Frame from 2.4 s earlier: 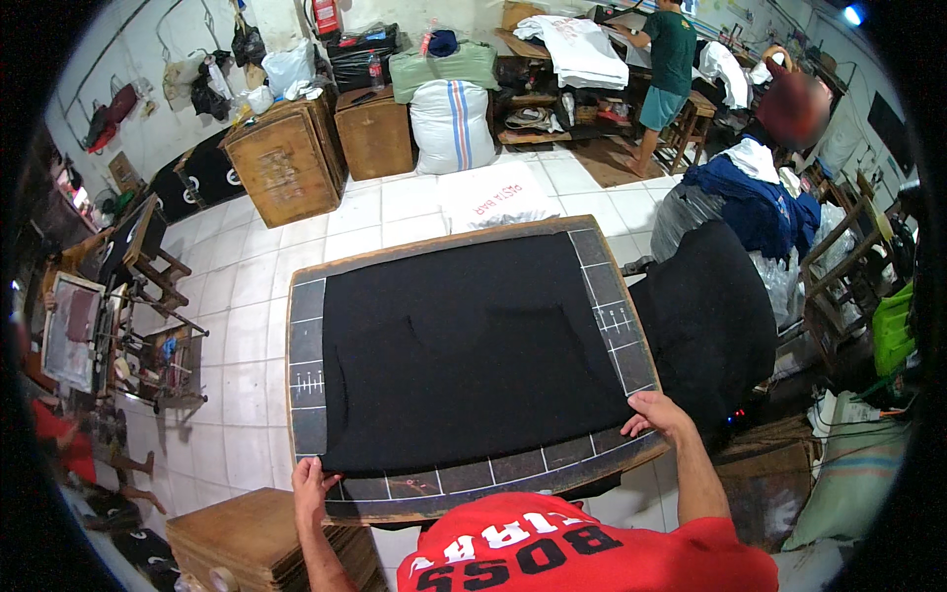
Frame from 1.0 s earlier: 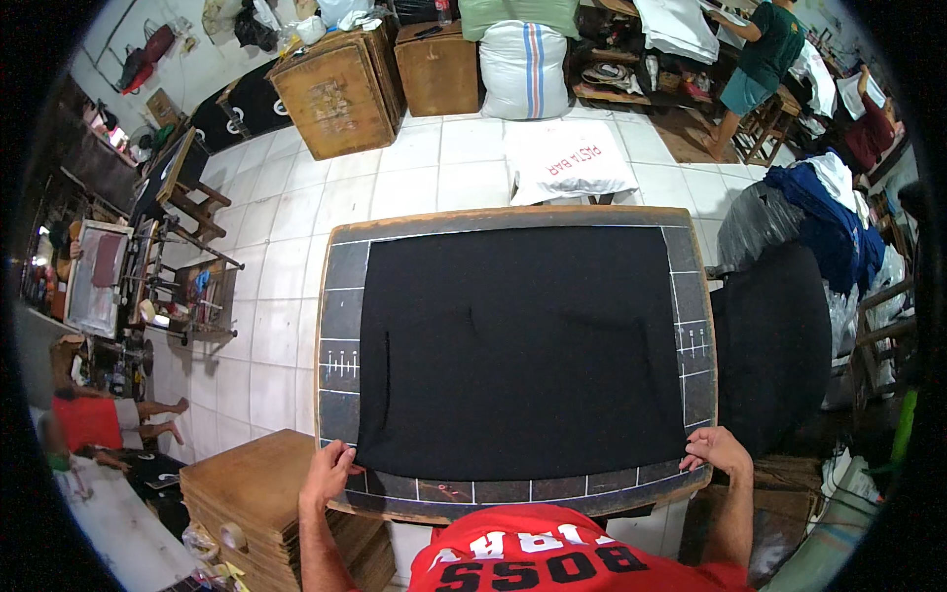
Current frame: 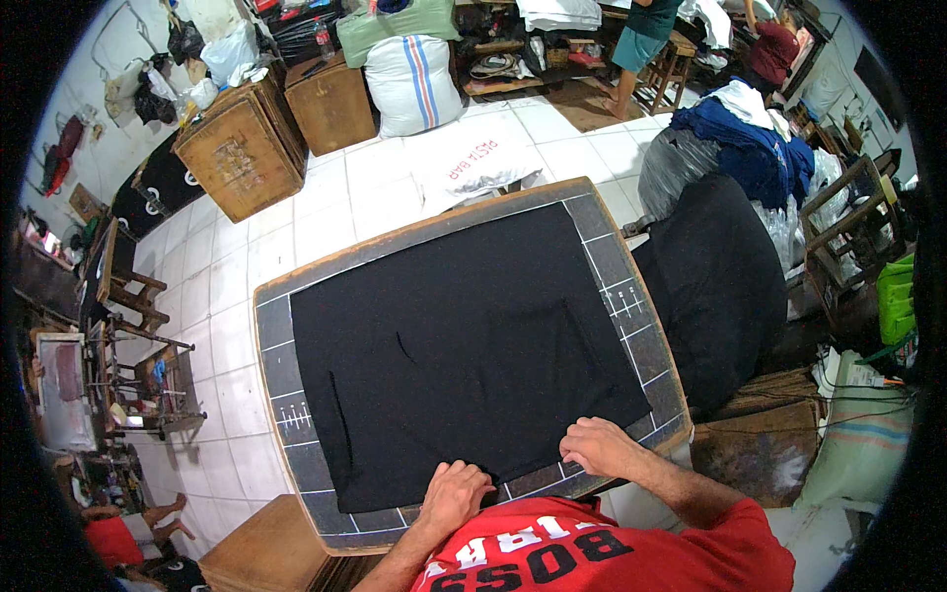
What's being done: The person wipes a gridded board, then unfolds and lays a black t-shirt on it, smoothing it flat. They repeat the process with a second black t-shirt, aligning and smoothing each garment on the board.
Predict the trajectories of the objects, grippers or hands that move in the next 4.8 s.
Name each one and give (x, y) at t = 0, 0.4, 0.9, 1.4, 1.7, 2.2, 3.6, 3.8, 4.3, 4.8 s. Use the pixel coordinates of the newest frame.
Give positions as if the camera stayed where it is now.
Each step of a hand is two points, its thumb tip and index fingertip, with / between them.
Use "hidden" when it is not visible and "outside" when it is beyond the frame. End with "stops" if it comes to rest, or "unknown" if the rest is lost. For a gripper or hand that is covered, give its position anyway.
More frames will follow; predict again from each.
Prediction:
black t-shirt: (459, 360) (454, 354) (457, 368) (458, 369) (459, 356) (460, 356) (439, 372) (446, 396) (464, 420) (477, 413)
left hand: (490, 489)/(488, 485) (484, 465)/(476, 461) (303, 311)/(289, 306) (297, 290)/(289, 291) (335, 305)/(320, 286) (332, 330)/(321, 313) (416, 512)/(409, 504) (436, 549)/(430, 539) (449, 574)/(448, 563) (441, 556)/(444, 551)
right hand: (568, 459)/(569, 455) (538, 296)/(531, 270) (488, 257)/(498, 224) (488, 259)/(495, 227) (560, 232)/(565, 213) (559, 214)/(566, 208) (639, 386)/(639, 372) (654, 416)/(652, 405) (671, 472)/(668, 458) (651, 475)/(645, 468)

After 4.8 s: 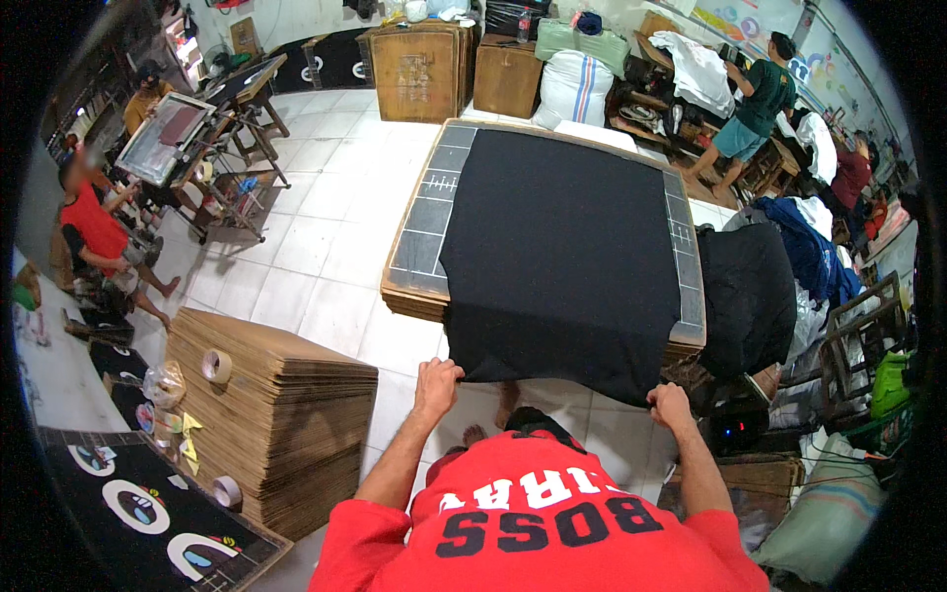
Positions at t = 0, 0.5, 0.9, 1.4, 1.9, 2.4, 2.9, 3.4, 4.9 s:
black t-shirt: (562, 255) (561, 246) (565, 230) (564, 231) (556, 241) (561, 218) (551, 223) (555, 233) (558, 229)
left hand: (453, 381)/(459, 375) (456, 366)/(460, 359) (468, 355)/(466, 357) (498, 292)/(495, 297) (498, 285)/(497, 290) (450, 225)/(443, 227) (454, 197)/(447, 196) (464, 168)/(458, 172) (463, 201)/(441, 185)
right hand: (654, 409)/(651, 402) (635, 385)/(634, 388) (651, 311)/(647, 317) (665, 241)/(672, 245) (671, 244)/(679, 243) (549, 226)/(549, 202) (482, 161)/(480, 143) (481, 158)/(480, 141) (479, 184)/(467, 168)

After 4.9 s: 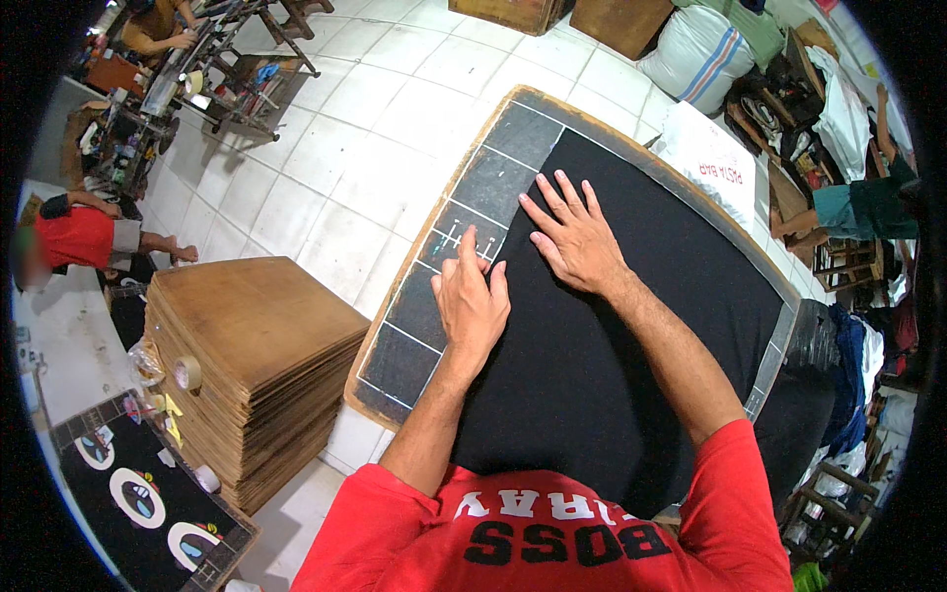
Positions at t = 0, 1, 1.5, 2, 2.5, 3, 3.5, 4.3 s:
left hand: (499, 269)/(469, 228) (468, 334)/(433, 292) (460, 342)/(426, 303) (449, 361)/(416, 329) (429, 378)/(405, 352) (389, 391)/(355, 366) (530, 403)/(520, 367) (664, 431)/(692, 388)
right hand: (536, 237)/(525, 198) (500, 325)/(482, 282) (480, 357)/(463, 315) unknown

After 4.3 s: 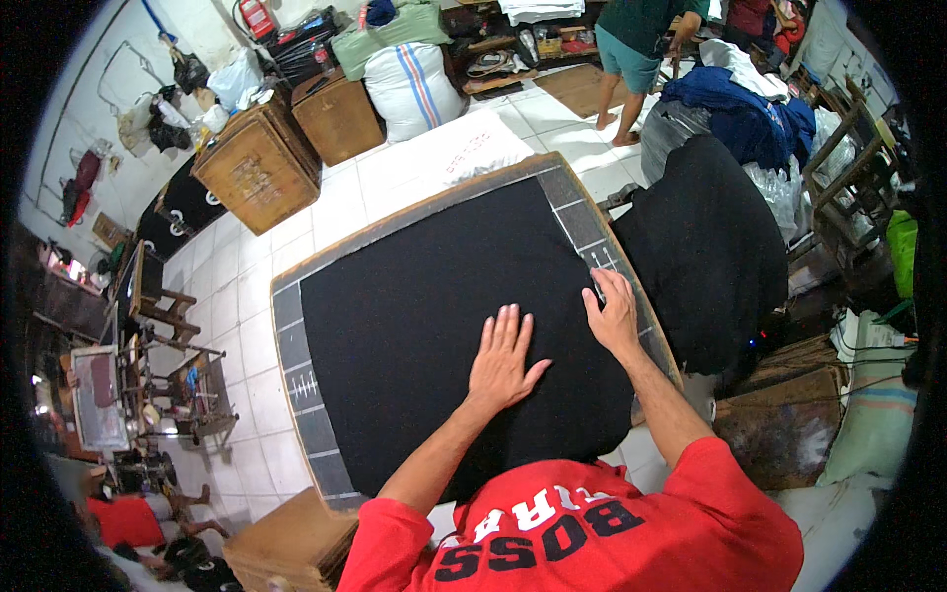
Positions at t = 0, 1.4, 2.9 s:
black t-shirt: (456, 337) (478, 345) (479, 351)
left hand: (548, 361)/(527, 314) (570, 262)/(545, 217) (541, 220)/(539, 193)
right hand: (587, 292)/(595, 270) (568, 206)/(566, 201) (548, 211)/(553, 214)

